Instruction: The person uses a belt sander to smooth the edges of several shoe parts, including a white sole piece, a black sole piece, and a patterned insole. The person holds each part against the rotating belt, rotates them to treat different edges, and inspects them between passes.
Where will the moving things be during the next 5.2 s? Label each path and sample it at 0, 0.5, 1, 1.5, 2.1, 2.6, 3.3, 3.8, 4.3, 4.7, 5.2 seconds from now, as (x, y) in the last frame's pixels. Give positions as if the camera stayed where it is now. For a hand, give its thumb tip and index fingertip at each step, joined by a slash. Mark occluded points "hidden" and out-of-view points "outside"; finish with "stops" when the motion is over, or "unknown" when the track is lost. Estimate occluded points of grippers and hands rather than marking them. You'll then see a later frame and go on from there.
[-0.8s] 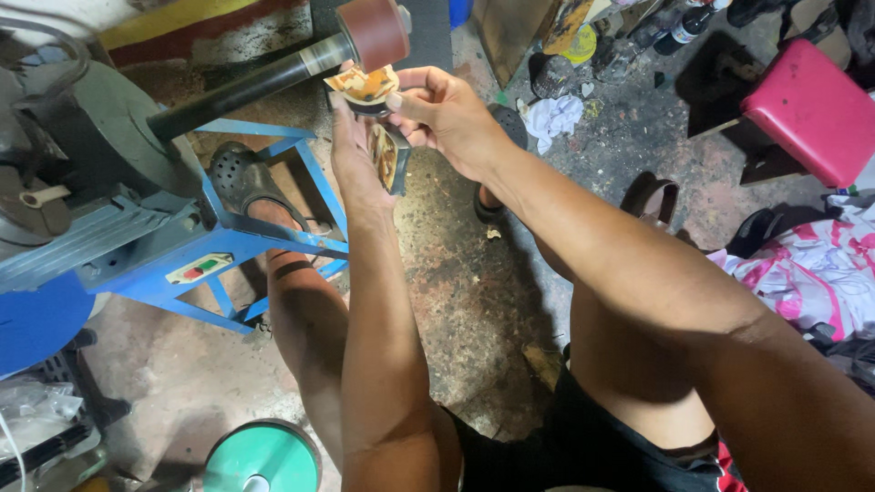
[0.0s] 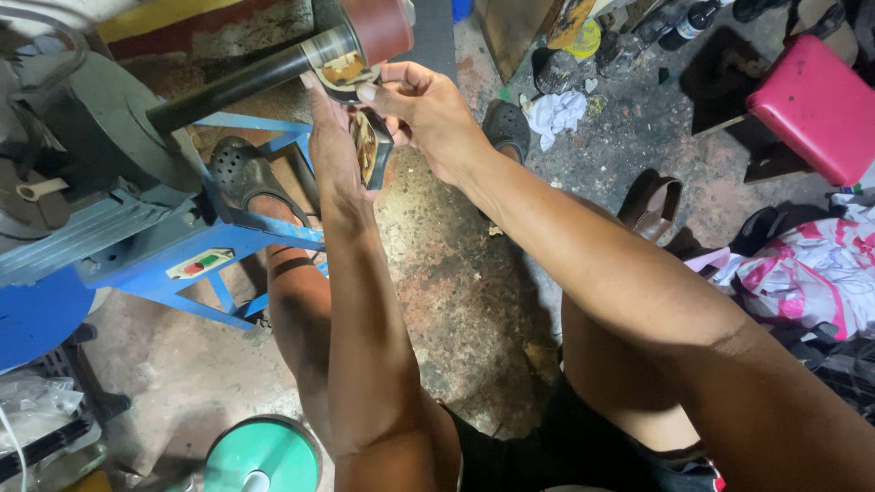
cream and orange shoe heel piece with black edge: (344, 72) (353, 82) (360, 90) (364, 90) (364, 81) (383, 94) (397, 74) (387, 66) (396, 61) (400, 54) (400, 52)
cream and brown shoe heel piece with black edge: (370, 148) (376, 163) (384, 166) (387, 170) (387, 163) (397, 172) (413, 158) (403, 148) (409, 146) (413, 138) (412, 138)
left hand: (298, 77)/(367, 68) (306, 93)/(375, 64) (314, 99)/(371, 67) (319, 101)/(375, 70) (315, 93)/(376, 63) (344, 106)/(386, 86) (393, 98)/(366, 62) (377, 88)/(358, 54) (384, 80)/(366, 50) (391, 75)/(375, 48) (390, 75)/(370, 45)
right hand: (367, 91)/(370, 82) (379, 107)/(379, 97) (379, 113)/(385, 103) (384, 120)/(388, 107) (384, 110)/(389, 96) (416, 112)/(401, 89) (414, 92)/(402, 56) (403, 81)/(395, 43) (410, 72)/(399, 37) (412, 64)/(401, 42) (412, 72)/(402, 28)

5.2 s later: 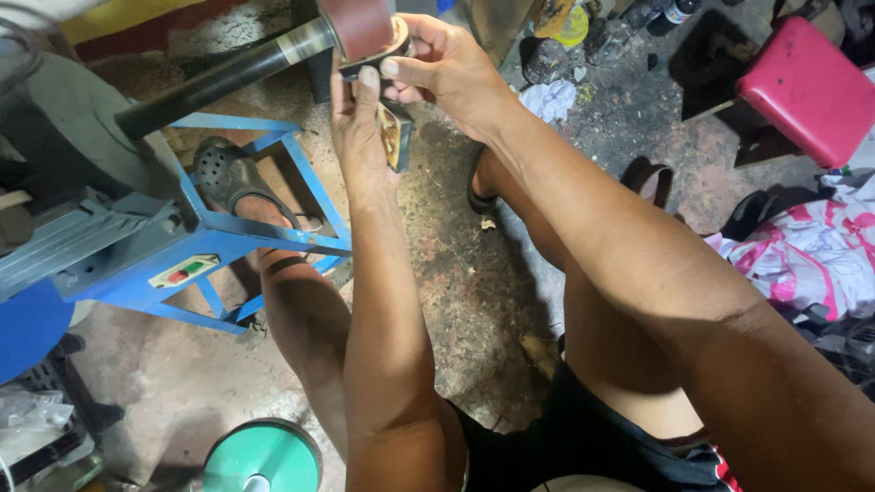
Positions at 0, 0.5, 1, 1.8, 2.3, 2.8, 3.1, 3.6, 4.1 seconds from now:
cream and orange shoe heel piece with black edge: (376, 48) (382, 44) (383, 45) (393, 77) (386, 96) (360, 70) (356, 67) (363, 62) (409, 78)
cream and brown shoe heel piece with black edge: (394, 137) (399, 132) (401, 132) (403, 173) (395, 173) (374, 162) (382, 163) (388, 156) (392, 192)
left hand: (367, 72)/(345, 42) (373, 72)/(359, 43) (375, 74)/(355, 44) (401, 114)/(353, 60) (364, 101)/(354, 88) (341, 98)/(327, 66) (364, 96)/(324, 51) (362, 82)/(334, 46) (372, 141)/(351, 108)
right hand: (389, 69)/(378, 22) (393, 54)/(385, 38) (395, 56)/(389, 47) (416, 81)/(394, 41) (404, 72)/(381, 61) (386, 77)/(366, 54) (385, 72)/(364, 46) (388, 62)/(366, 33) (417, 75)/(401, 59)

